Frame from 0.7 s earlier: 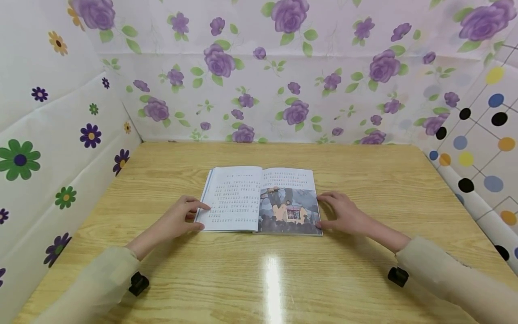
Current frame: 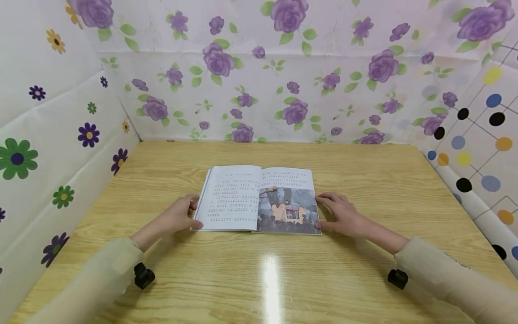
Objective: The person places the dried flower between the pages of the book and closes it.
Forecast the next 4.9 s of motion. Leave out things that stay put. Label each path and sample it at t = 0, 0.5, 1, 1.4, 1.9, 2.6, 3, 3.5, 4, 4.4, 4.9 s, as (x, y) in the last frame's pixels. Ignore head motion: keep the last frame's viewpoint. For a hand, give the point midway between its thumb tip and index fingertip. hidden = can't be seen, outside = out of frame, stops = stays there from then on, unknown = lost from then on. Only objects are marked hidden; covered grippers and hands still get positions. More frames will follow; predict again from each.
children's picture book: (258, 200) (259, 199) (258, 197) (258, 197) (258, 196) (260, 195) (266, 194) (277, 195) (282, 196) stops
left hand: (200, 209) (200, 210) (199, 202) (199, 198) (201, 189) (223, 159) (238, 147) (254, 141) (277, 143) (291, 147) (293, 153)

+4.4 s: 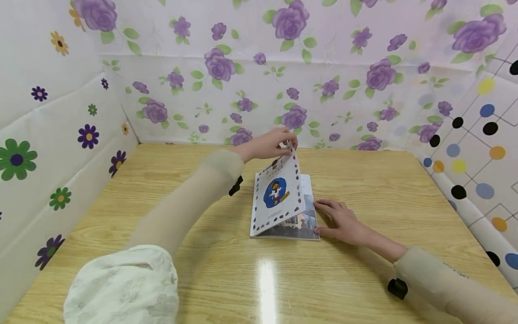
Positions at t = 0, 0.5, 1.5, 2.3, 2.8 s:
left hand: (291, 152) (292, 157) (297, 174) stops

